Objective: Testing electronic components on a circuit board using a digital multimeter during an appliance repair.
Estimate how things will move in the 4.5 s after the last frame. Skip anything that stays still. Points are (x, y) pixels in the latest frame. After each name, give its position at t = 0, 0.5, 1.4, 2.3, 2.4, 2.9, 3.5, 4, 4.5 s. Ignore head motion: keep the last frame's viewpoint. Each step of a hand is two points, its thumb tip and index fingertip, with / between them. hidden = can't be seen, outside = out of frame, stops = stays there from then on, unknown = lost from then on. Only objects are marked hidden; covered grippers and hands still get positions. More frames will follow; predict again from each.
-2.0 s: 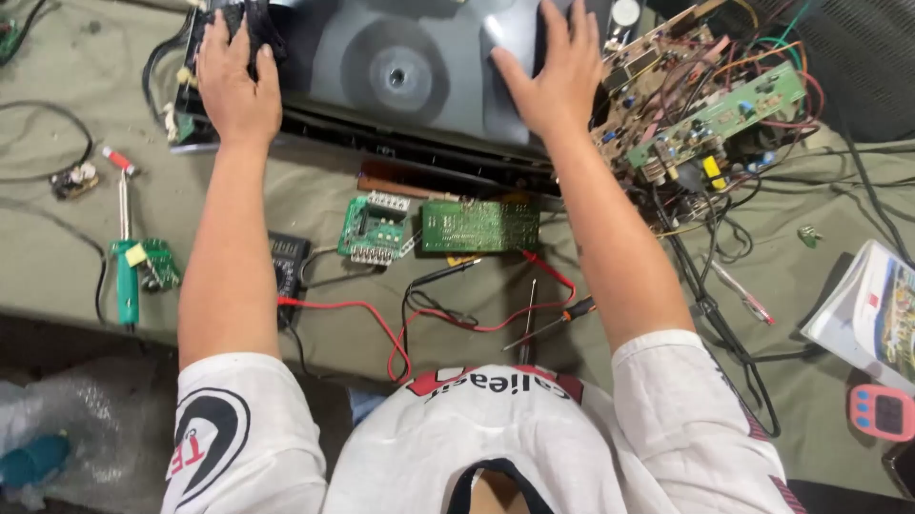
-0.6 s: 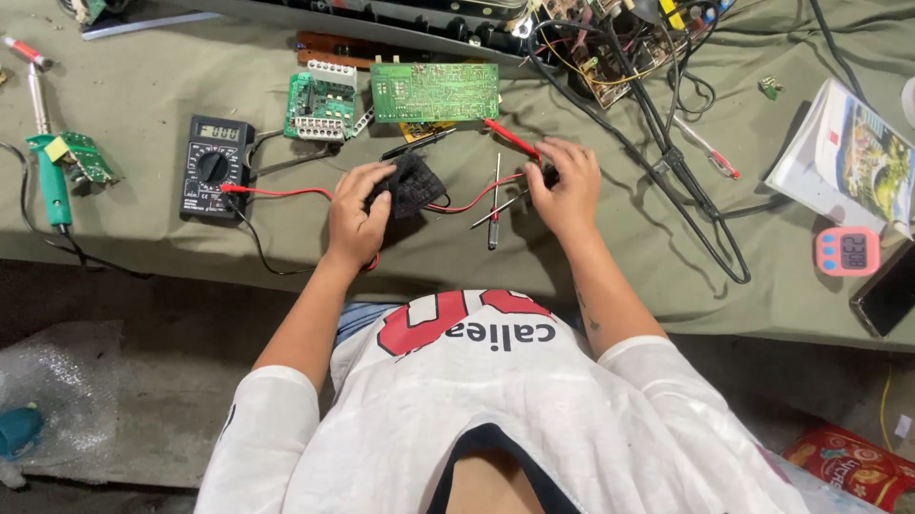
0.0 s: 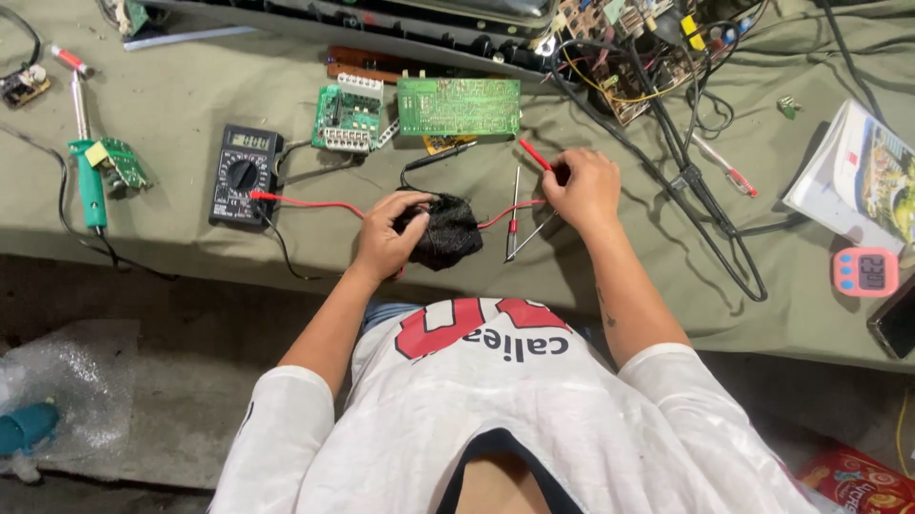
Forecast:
red multimeter probe: (538, 157) (547, 121) (502, 142) (504, 125) (503, 119) (493, 118) (510, 131) (498, 132) (494, 132)
black multimeter probe: (436, 156) (436, 156) (413, 161) (480, 168) (480, 165) (442, 148) (425, 128) (422, 126) (416, 131)
left hand: (424, 215)/(430, 199) (436, 193)/(429, 185) (408, 180)/(399, 173) (463, 185)/(478, 169) (467, 174)/(472, 151) (455, 143)/(460, 142) (430, 124)/(428, 129) (420, 121)/(430, 127) (416, 123)/(429, 130)
right hand: (548, 174)/(556, 169) (562, 147)/(552, 136) (489, 142)/(486, 144) (464, 163)/(471, 153) (467, 155)/(472, 146) (473, 146)/(468, 130) (507, 115)/(502, 122) (488, 119)/(487, 127) (484, 118)/(483, 126)

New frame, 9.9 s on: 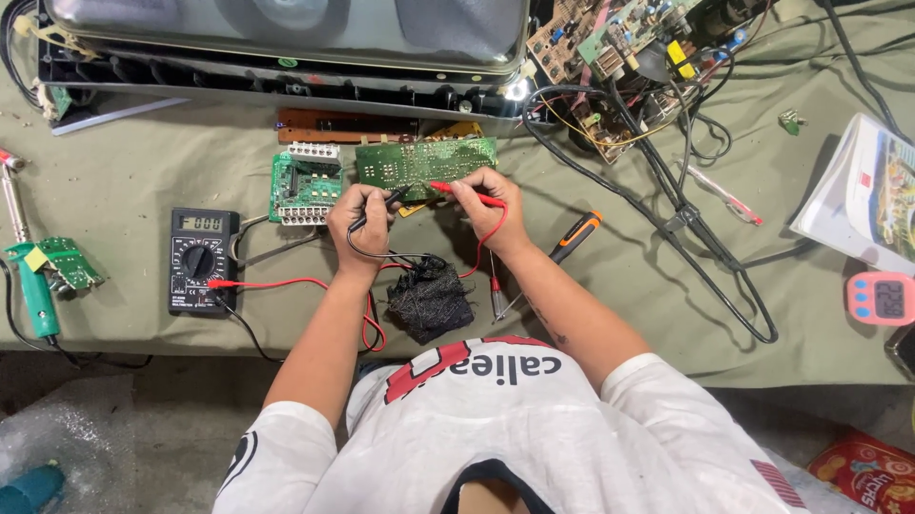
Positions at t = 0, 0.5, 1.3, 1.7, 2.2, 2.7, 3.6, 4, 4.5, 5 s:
left hand: (377, 191)/(392, 200) (377, 192)/(392, 200) (377, 193)/(392, 202) (376, 192)/(391, 202) (380, 190)/(391, 199) (406, 196)/(401, 191) (401, 188)/(397, 192) (398, 193)/(396, 196) stops
right hand: (453, 183)/(453, 190) (449, 186)/(450, 195) (454, 186)/(455, 195) (451, 186)/(451, 194) (449, 188)/(450, 195) (458, 185)/(456, 193) (462, 183)/(463, 187) (454, 187)/(455, 192) (465, 178)/(465, 191) (471, 182)/(470, 196)

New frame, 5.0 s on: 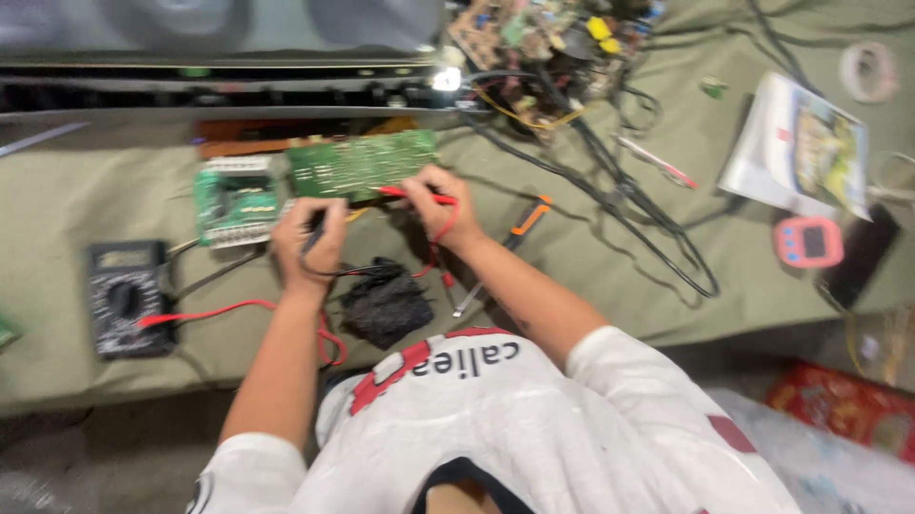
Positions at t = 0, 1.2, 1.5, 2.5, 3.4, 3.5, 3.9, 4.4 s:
red multimeter probe: (417, 196) (414, 193) (413, 195) (410, 194) (392, 194) stops
left hand: (334, 204)/(336, 205) (331, 197)/(331, 198) (342, 202)/(342, 205) (341, 201)/(339, 202) (321, 201)/(319, 207) stops
right hand: (406, 180)/(407, 194) (404, 177)/(406, 193) (403, 177)/(404, 195) (397, 186)/(398, 190) (381, 188)/(376, 187) stops

